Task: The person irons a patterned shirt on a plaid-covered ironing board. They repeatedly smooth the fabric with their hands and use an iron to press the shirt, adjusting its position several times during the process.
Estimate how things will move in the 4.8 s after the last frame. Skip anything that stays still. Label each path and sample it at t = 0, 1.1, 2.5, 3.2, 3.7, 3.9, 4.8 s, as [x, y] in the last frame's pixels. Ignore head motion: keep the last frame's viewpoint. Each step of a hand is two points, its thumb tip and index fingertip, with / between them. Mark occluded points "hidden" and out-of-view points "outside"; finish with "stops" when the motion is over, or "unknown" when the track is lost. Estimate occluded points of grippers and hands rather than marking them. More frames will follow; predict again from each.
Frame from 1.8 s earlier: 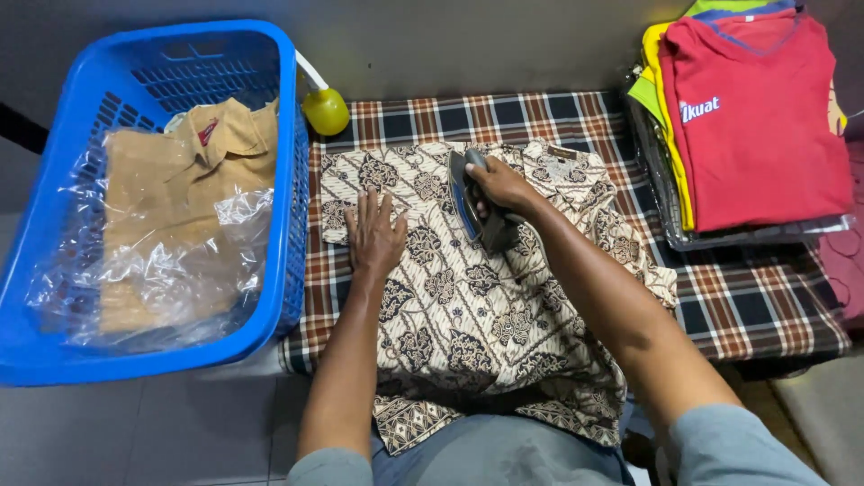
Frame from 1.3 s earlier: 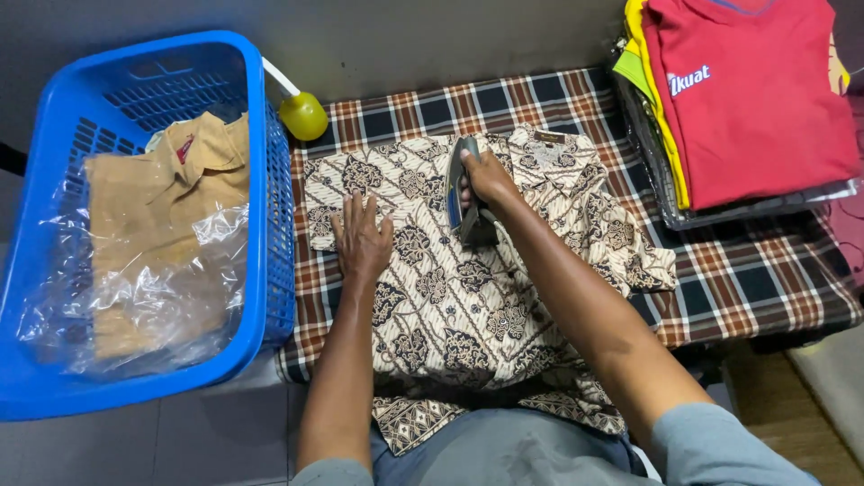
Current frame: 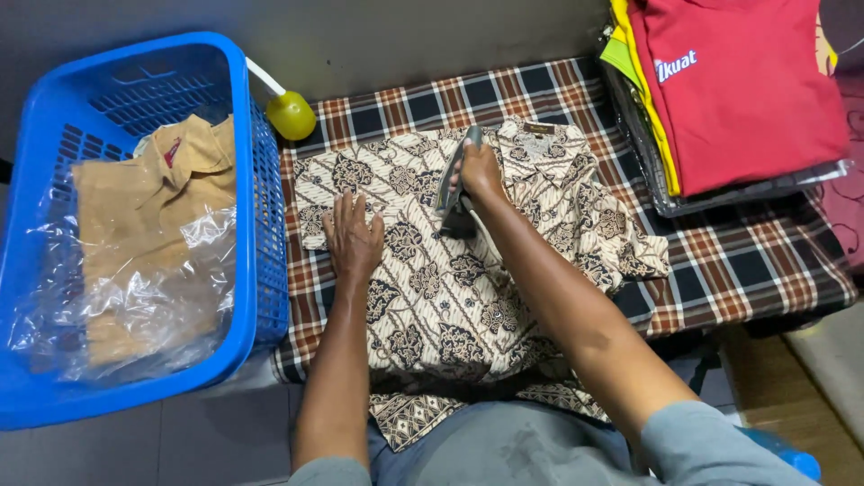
dark grey clothes iron: [460, 185] [454, 179] [390, 218] [444, 199] [694, 269] [743, 297] [754, 294]
left hand: [377, 216]/[361, 198] [377, 215]/[363, 199] [354, 292]/[337, 278] [360, 288]/[341, 278] [380, 263]/[363, 251] [380, 247]/[351, 239] [344, 233]/[361, 235]
right hand: [469, 142]/[464, 155] [441, 139]/[440, 151] [363, 213]/[379, 218] [416, 175]/[425, 186] [694, 261]/[690, 260] [736, 283]/[730, 276] [578, 201]/[616, 180]

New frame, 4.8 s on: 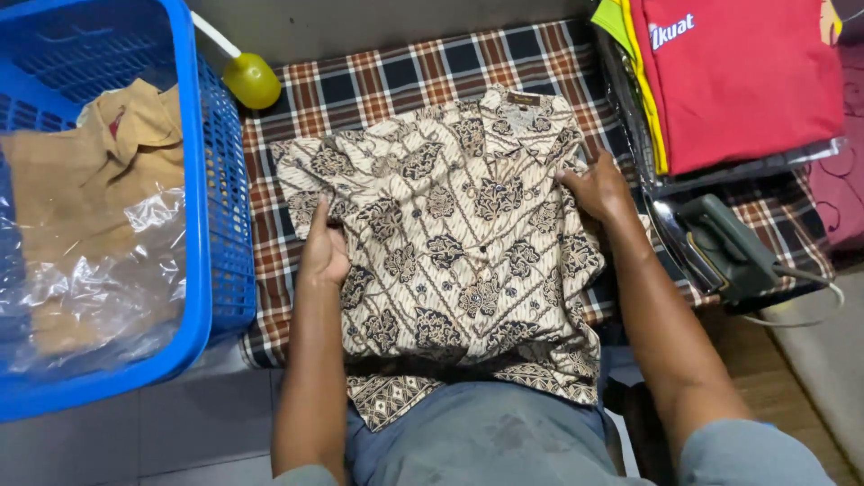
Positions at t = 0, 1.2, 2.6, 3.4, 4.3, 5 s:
cream and brown patterned shirt: [459, 250] [454, 237] [464, 279] [462, 275] [465, 277] [460, 264]
left hand: [312, 208]/[332, 210] [286, 192]/[293, 226] [324, 432]/[324, 403] [325, 431]/[299, 415] [326, 401]/[304, 390] [276, 400]/[277, 404]
right hand: [557, 176]/[597, 154] [538, 103]/[539, 82] [644, 400]/[627, 370] [646, 394]/[633, 385] [646, 397]/[653, 401] [634, 397]/[639, 399]

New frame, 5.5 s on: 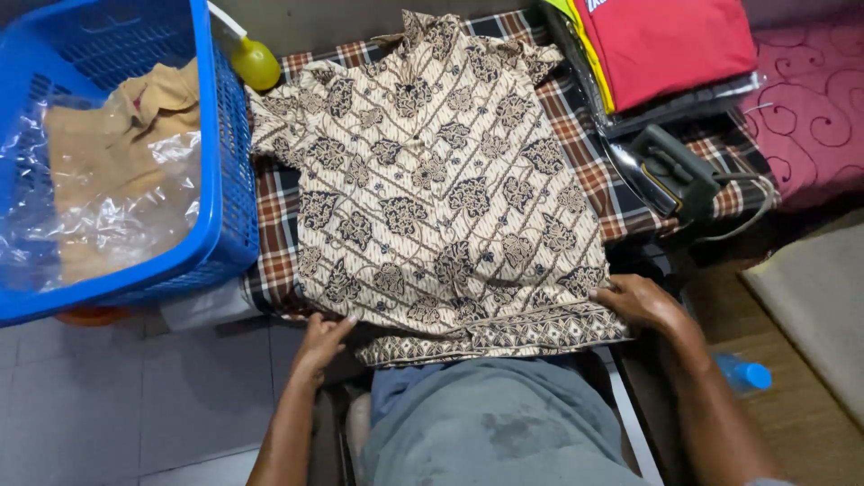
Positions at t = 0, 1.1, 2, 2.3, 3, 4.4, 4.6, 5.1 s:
cream and brown patterned shirt: [435, 200] [438, 194] [428, 183] [423, 183] [428, 161] [425, 160] [428, 168] [434, 181]
left hand: [355, 317]/[319, 317] [306, 337]/[306, 344] [428, 157]/[421, 142] [429, 149]/[420, 133] [357, 76]/[358, 63] [352, 58]/[352, 53] [402, 104]/[403, 105] [429, 126]/[420, 132]
right hand: [588, 296]/[607, 309] [630, 289]/[611, 284] [473, 140]/[474, 145] [438, 53]/[431, 27] [422, 47]/[420, 46] [417, 23]/[429, 23] [398, 79]/[414, 61] [419, 59]/[418, 50]

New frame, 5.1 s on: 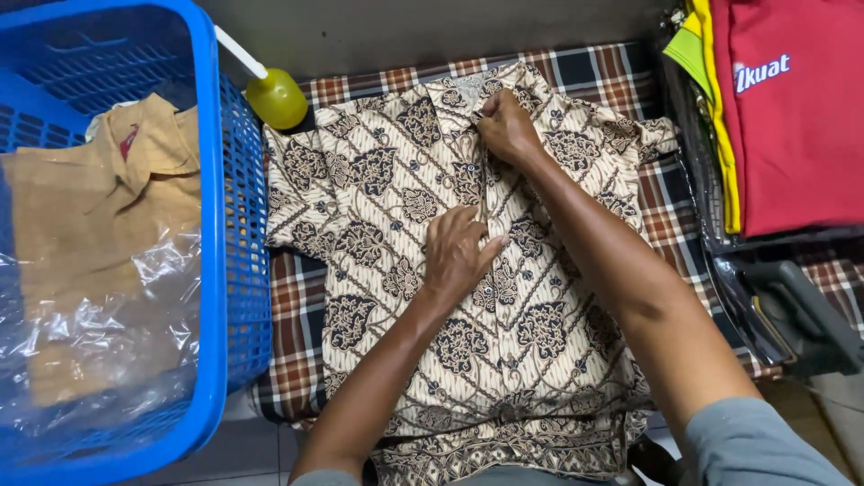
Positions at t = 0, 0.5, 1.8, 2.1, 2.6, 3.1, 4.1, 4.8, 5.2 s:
cream and brown patterned shirt: [486, 277] [484, 277] [490, 298] [490, 287] [493, 306] stops
left hand: [499, 238]/[483, 234] [491, 231]/[478, 233] [344, 401]/[305, 401] [343, 417]/[331, 416] [426, 346]/[429, 327] [469, 280]/[478, 257] [468, 277]/[479, 255] [515, 266]/[502, 235] [514, 276]/[499, 243]
right hand: [486, 124]/[485, 111] [474, 133]/[477, 119] [668, 384]/[689, 381] [678, 388]/[689, 383] [550, 341]/[558, 332] [499, 304]/[508, 306] [498, 299]/[498, 306] [538, 266]/[538, 261] [623, 207]/[624, 188]

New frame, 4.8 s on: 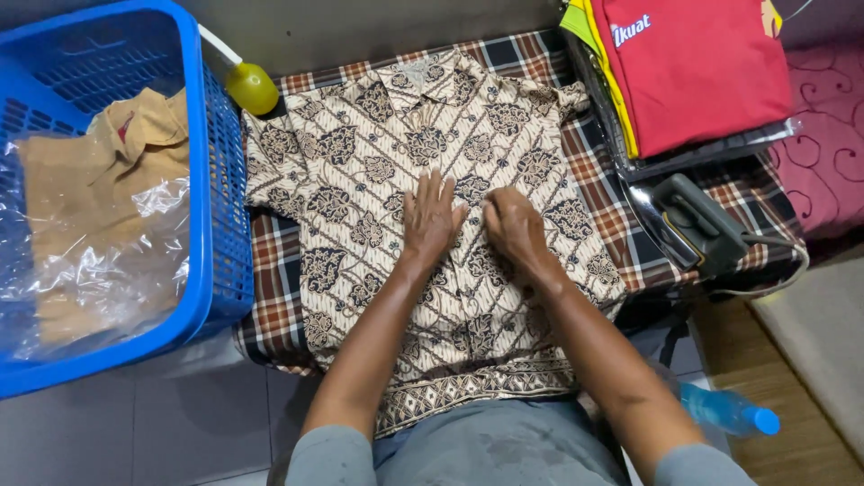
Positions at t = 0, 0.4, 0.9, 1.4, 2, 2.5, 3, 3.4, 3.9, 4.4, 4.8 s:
left hand: [463, 202]/[451, 180] [463, 211]/[449, 188] [462, 208]/[448, 186] [461, 209]/[447, 182] [458, 206]/[446, 186] [457, 206]/[445, 186] [459, 210]/[446, 182] [460, 208]/[448, 187] [459, 209]/[446, 186] [446, 211]/[441, 189] [553, 315]/[551, 271]
right hand: [484, 204]/[485, 203] [548, 147]/[548, 133] [540, 81]/[547, 87] [561, 53]/[562, 62] [486, 78]/[499, 86] [472, 103]/[474, 90] [490, 48]/[485, 44] [461, 114]/[461, 103] [476, 159]/[476, 132] [580, 180]/[591, 149] [658, 191]/[696, 184]

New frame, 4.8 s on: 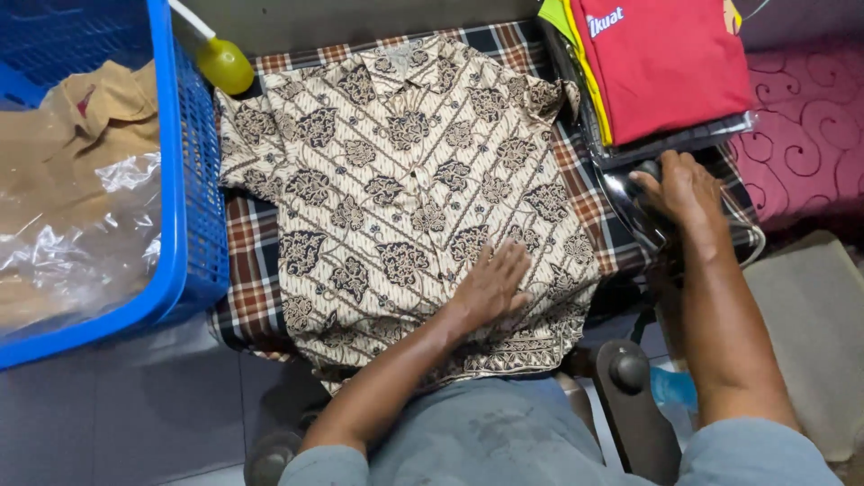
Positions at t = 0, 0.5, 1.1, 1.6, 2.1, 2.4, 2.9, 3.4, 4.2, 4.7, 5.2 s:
dark grey clothes iron: [651, 207] [657, 228] [489, 183] [457, 146] [469, 144] [488, 133] [467, 163] [445, 156] [433, 153] stops
left hand: [534, 296]/[531, 254] [445, 238]/[433, 203] [440, 239]/[428, 213] [440, 238]/[427, 214] [439, 237]/[428, 213] [440, 237]/[428, 212] [422, 231]/[412, 208] [306, 203]/[287, 186] [276, 190]/[275, 184] [280, 186]/[237, 192] [270, 132]/[226, 121]
right hand: [633, 176]/[667, 170] [650, 185]/[664, 185] [468, 161]/[477, 143] [435, 119]/[440, 104] [448, 112]/[460, 106] [469, 93]/[483, 90] [448, 140]/[447, 129] [426, 139]/[425, 125] [411, 128]/[405, 113] stops

